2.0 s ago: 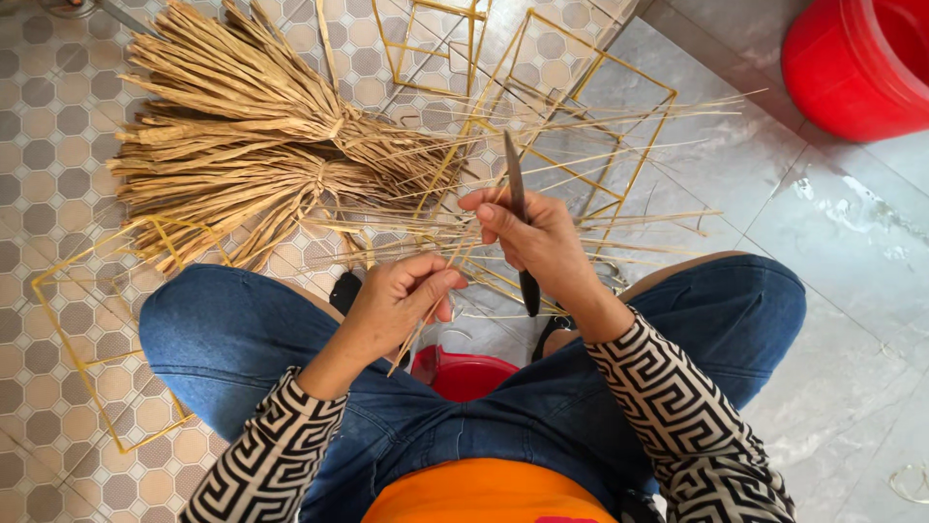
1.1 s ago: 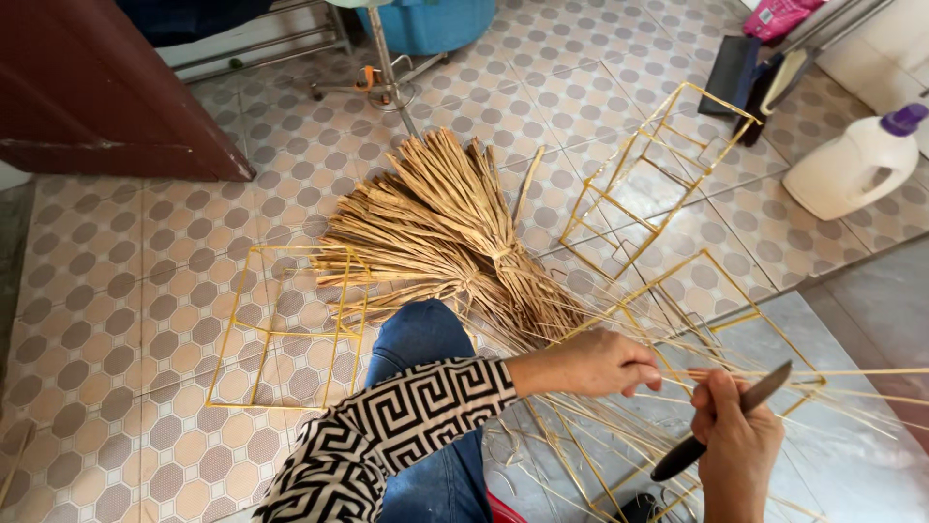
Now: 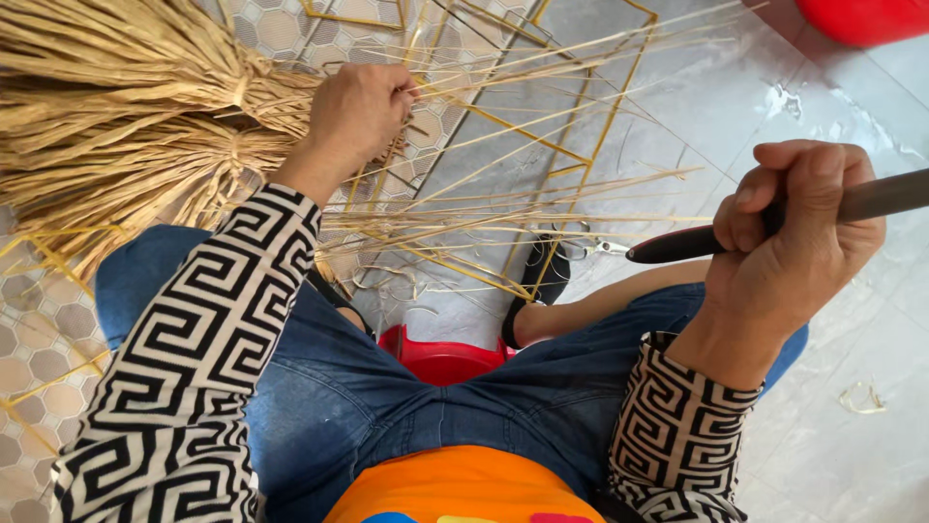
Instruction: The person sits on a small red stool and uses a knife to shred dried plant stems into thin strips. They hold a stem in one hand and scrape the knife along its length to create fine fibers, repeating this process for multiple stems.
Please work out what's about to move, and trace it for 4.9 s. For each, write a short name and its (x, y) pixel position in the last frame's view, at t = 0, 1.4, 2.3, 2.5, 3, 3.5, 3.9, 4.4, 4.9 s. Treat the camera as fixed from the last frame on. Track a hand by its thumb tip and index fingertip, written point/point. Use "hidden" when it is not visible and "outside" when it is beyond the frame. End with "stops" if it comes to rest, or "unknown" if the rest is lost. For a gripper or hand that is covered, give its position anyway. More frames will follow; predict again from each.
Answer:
black-handled knife: (791, 218) (561, 243) (513, 264) (511, 267) (535, 256) (637, 216) (586, 233) (674, 213) (680, 218)
thin dried plant strip: (544, 70) (595, 69) (669, 111) (669, 119) (657, 119) (723, 136) (692, 125) (742, 145) (751, 148)
left hand: (417, 93)/(413, 93) (467, 183)/(483, 186) (479, 239)/(500, 211) (481, 249)/(505, 213) (483, 265)/(486, 258) (463, 273)/(471, 270) (468, 263)/(472, 261) (448, 280)/(449, 272) (455, 286)/(456, 276)
right hand: (831, 148)/(765, 176) (546, 211)/(535, 144) (492, 257)/(501, 199) (493, 260)/(508, 212) (520, 242)/(527, 212) (639, 185)/(644, 172) (577, 205)/(594, 182) (670, 180)/(675, 162) (689, 169)/(694, 154)

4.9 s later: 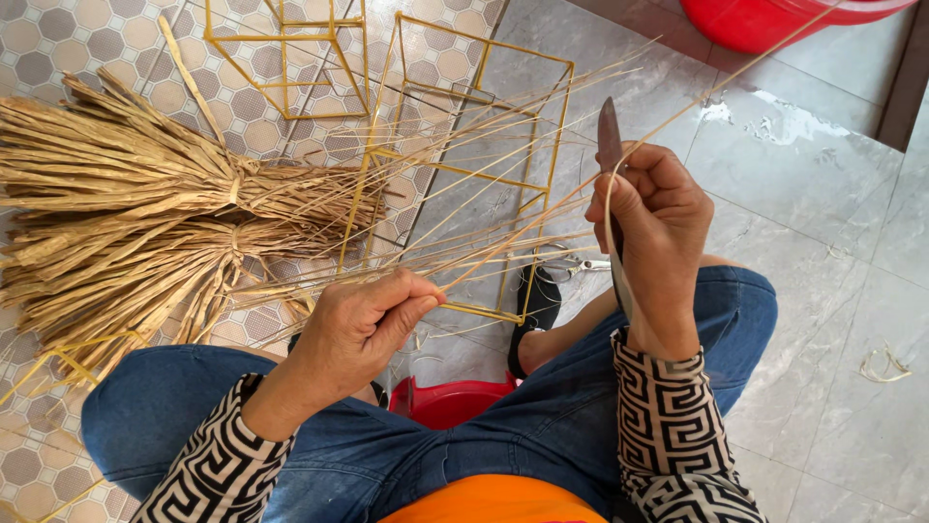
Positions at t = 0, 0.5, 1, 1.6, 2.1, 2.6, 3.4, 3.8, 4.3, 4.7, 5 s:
black-handled knife: (615, 211) (610, 192) (633, 214) (517, 327) (485, 334) (482, 321) (536, 278) (533, 281) (529, 301) stops
thin dried plant strip: (646, 141) (623, 140) (641, 154) outside outside outside outside (605, 133) (618, 170) (622, 178) (628, 175)
left hand: (435, 305)/(436, 297) (432, 299)/(435, 297) (430, 295)/(434, 296) (308, 167)/(331, 163) (171, 171)/(188, 141) outside (344, 186)/(357, 165) (475, 252)/(478, 246) (496, 261)/(499, 252) (491, 271)/(501, 259) (488, 272)/(497, 262)
right hand: (610, 169)/(611, 157) (587, 171)/(624, 153) (661, 182)/(659, 172) (503, 330)/(491, 313) (460, 355)/(464, 334) (458, 333)/(459, 314) (517, 247)/(513, 243) (520, 264)/(512, 204) (514, 276)/(504, 227) (513, 281)/(500, 244) (514, 281)/(502, 246)

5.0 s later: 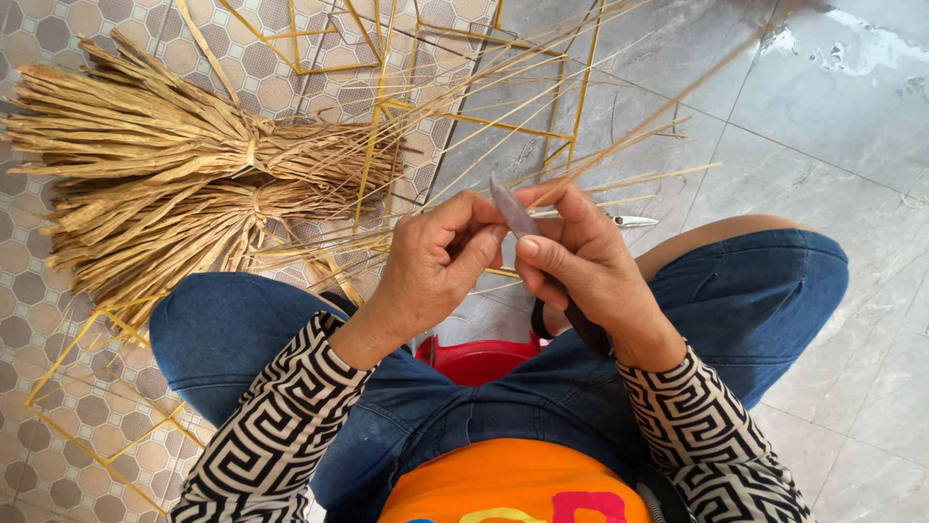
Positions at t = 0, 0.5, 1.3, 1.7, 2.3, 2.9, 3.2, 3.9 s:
black-handled knife: (546, 266) (543, 268) (571, 254) (622, 226) (593, 235) (709, 225) (689, 224) (714, 199)
thin dried plant strip: (656, 116) (671, 118) (668, 120) (680, 131) (687, 121) (768, 149) (737, 147) (722, 149)
left hand: (497, 231)/(507, 220) (494, 240)/(502, 230) (489, 260)/(498, 250) (481, 271)/(486, 267) (499, 249)/(506, 253) (505, 273)/(509, 270) (498, 254)/(505, 252) (525, 250)/(540, 241)
right hand: (524, 240)/(513, 203) (523, 248)/(511, 208) (555, 231)/(548, 202) (612, 191)/(601, 175) (580, 208)/(579, 186) (709, 182)/(713, 169) (692, 179)/(694, 173) (685, 171)/(743, 152)

